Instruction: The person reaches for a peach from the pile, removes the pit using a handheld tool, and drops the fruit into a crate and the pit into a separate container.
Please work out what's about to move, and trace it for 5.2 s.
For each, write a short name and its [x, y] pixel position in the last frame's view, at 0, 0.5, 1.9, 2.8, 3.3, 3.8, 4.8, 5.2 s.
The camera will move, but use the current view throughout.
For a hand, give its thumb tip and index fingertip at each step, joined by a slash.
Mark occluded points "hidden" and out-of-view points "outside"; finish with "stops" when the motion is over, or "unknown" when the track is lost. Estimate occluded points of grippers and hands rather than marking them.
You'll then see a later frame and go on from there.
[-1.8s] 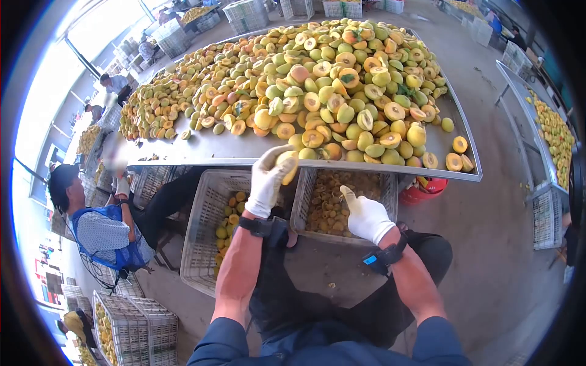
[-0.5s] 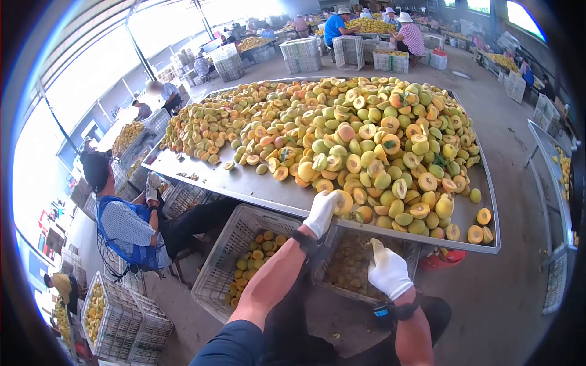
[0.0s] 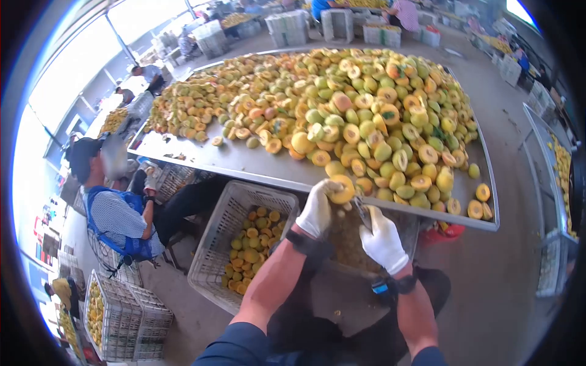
metal pitting tool: [361, 211] [362, 211] [365, 214] [365, 220] [363, 225] [367, 222] [360, 220] [364, 231]
yellow-orange peach half: [341, 189] [352, 198] [361, 205] [362, 202] [364, 205] [367, 201] [363, 200] [369, 211]
left hand: [335, 183]/[347, 184] [343, 181]/[361, 184] [353, 192]/[366, 191] [363, 189]/[362, 196] [359, 193]/[363, 193] [361, 191]/[369, 191] [360, 190]/[365, 189] [366, 199]/[375, 205]
right hand: [364, 227]/[366, 208] [362, 224]/[368, 214] [364, 229]/[369, 222] [357, 232]/[363, 223] [357, 243]/[356, 234] [360, 240]/[359, 232] [357, 237]/[353, 233] [372, 244]/[361, 244]

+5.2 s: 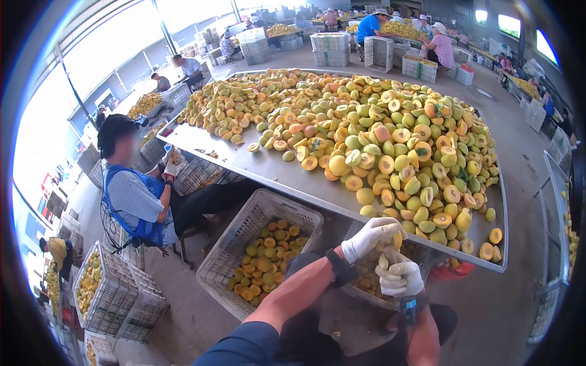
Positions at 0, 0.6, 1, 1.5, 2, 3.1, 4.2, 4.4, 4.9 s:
metal pitting tool: [391, 255] [394, 263] [379, 260] [393, 261] [388, 253] [400, 231] [384, 241] [382, 240] [380, 238]
yellow-orange peach half: [396, 239] [377, 226] [278, 240] hidden hidden hidden hidden hidden hidden
pale green peach half: hidden hidden hidden [357, 155] [345, 187] [379, 225] stops
left hand: [397, 227]/[402, 233] [380, 235]/[383, 215] [301, 214]/[282, 210] [362, 160]/[355, 146] [348, 189]/[349, 183] [368, 206]/[385, 211] [376, 218]/[392, 216] [373, 218]/[388, 214] [374, 219]/[381, 212]
right hand: [396, 269]/[386, 267] [390, 281]/[383, 268] [386, 275]/[386, 266] [400, 274]/[400, 267] [393, 264]/[395, 257] [388, 239]/[391, 235] [383, 253]/[387, 246] [380, 251]/[384, 245] [377, 252]/[383, 245]

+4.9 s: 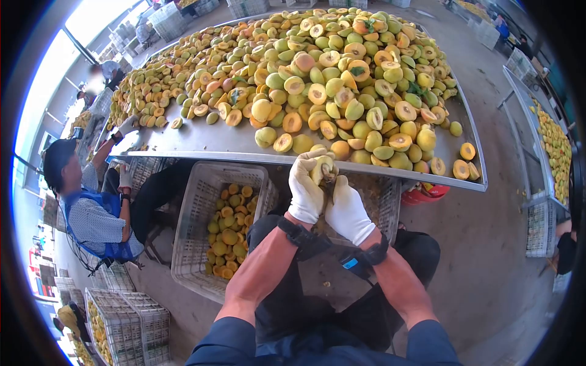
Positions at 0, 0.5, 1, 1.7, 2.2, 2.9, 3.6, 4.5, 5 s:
metal pitting tool: [330, 179] [333, 186] [348, 177] [333, 185] [332, 182] [332, 186] [343, 192] [342, 196] [344, 204]
pale green peach half: [322, 169] [327, 176] [329, 158] [324, 179] [328, 170] [333, 170] [341, 167] [340, 173] [339, 183]
left hand: [312, 161]/[320, 150] [321, 167]/[329, 159] [320, 135]/[341, 146] [326, 153]/[333, 164] [329, 150]/[334, 157] [329, 153]/[338, 158] [345, 163]/[351, 159] [346, 160]/[345, 174] [340, 167]/[352, 174]
right hand: [330, 196]/[335, 186] [333, 206]/[337, 193] [350, 189]/[355, 180] [337, 203]/[340, 193] [329, 200]/[333, 189] [329, 203]/[332, 192] [343, 207]/[341, 205] [332, 207]/[332, 204] [342, 219]/[340, 218]

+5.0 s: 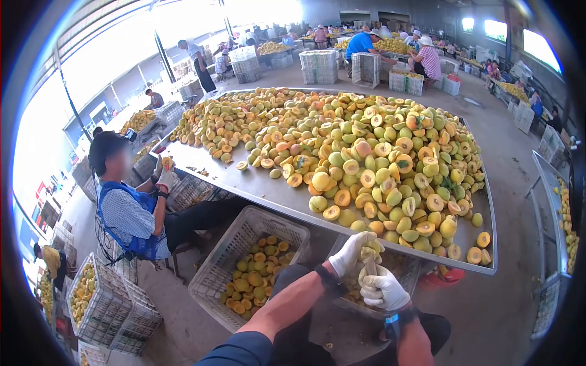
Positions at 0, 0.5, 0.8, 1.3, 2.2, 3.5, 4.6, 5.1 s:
metal pitting tool: [371, 266] [394, 259] [376, 269] [373, 271] [371, 274] [377, 249] [371, 255] [374, 257]
pale green peach half: [370, 252] [377, 248] [313, 233] hidden hidden hidden hidden hidden
orange peach half: [342, 198] [342, 198] [342, 198] [345, 197] [335, 197] [365, 232] [365, 246] [370, 247]
left hand: [374, 239]/[382, 247] [380, 255]/[383, 236] [314, 239]/[315, 226] [346, 204]/[340, 197] [338, 200]/[332, 192] [358, 215]/[371, 223] [365, 227]/[372, 233] [369, 230]/[375, 241]
right hand: [367, 278]/[365, 277] [390, 267]/[391, 258] [382, 277]/[382, 269] [377, 281]/[375, 265] [374, 285]/[374, 268] [371, 261]/[378, 245] [368, 264]/[374, 259] [368, 264]/[374, 260]

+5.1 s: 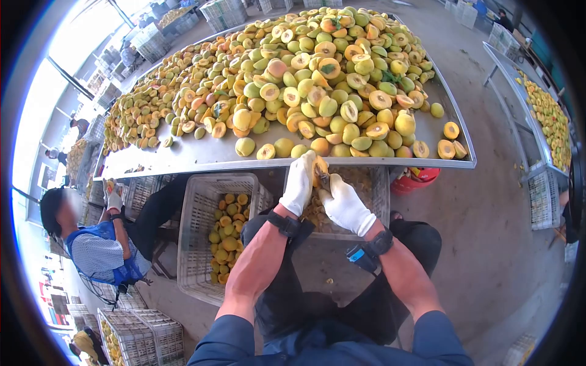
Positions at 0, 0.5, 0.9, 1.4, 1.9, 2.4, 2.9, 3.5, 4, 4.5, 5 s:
metal pitting tool: [325, 182] [328, 183] [318, 185] [312, 197] [324, 192] [328, 187] [330, 191] [305, 177] [316, 175] [312, 185] [306, 189]
orange peach half: [320, 170] [320, 170] [317, 166] [315, 180] [303, 164] hidden hidden hidden hidden hidden hidden
yellow-green peach half: [244, 146] [244, 146] [244, 146] [244, 146] [244, 146] [244, 146] [247, 144] [275, 156] [301, 164] [303, 174] [304, 177]
left hand: [309, 153]/[321, 162] [321, 162]/[325, 160] [311, 151]/[321, 157] [312, 167]/[322, 178] [293, 147]/[316, 151] [234, 188]/[225, 188] [253, 148]/[240, 144] [256, 146]/[283, 144] [285, 156]/[308, 150] [295, 159]/[313, 160] [301, 161]/[308, 162]
right hand: [322, 192]/[327, 185] [323, 194]/[327, 187] [313, 195]/[311, 190] [311, 212]/[309, 210] [331, 207]/[325, 194] [340, 199]/[333, 181] [340, 201]/[335, 186] [312, 192]/[312, 166] [316, 186]/[321, 177] [316, 198]/[319, 188] [307, 203]/[311, 193]

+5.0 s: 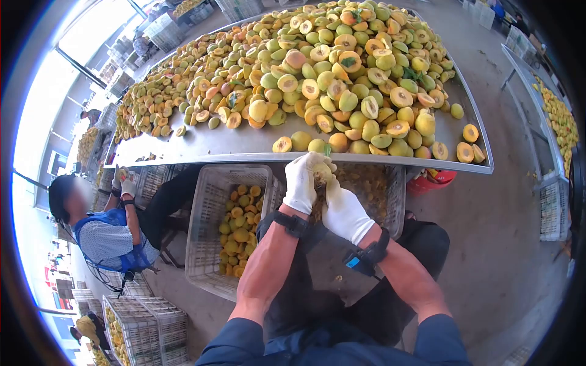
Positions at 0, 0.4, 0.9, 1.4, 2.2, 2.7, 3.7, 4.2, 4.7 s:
metal pitting tool: [323, 186] [327, 186] [336, 192] [325, 198] [327, 200] [357, 192] [349, 197] [333, 181] [336, 177]
yellow-green peach half: [321, 173] [329, 167] [339, 173] [328, 179] [332, 183] [329, 172] hidden hidden hidden
large yellow peach half: [258, 111] [258, 111] [258, 111] [258, 111] [258, 111] [258, 111] [267, 107] [263, 133] [317, 160]
left hand: [319, 156]/[326, 158] [322, 155]/[331, 157] [339, 163]/[346, 168] [330, 171]/[336, 173] [335, 174]/[340, 177] [338, 177]/[338, 167] [268, 117]/[259, 97] [245, 133]/[273, 123] [299, 147]/[319, 138]
right hand: [323, 200]/[328, 189] [326, 198]/[328, 184] [332, 208]/[331, 200] [321, 215]/[322, 207] [330, 218]/[323, 207] [361, 200]/[353, 179] [359, 205]/[357, 196] [340, 195]/[338, 180] [339, 187]/[344, 179]

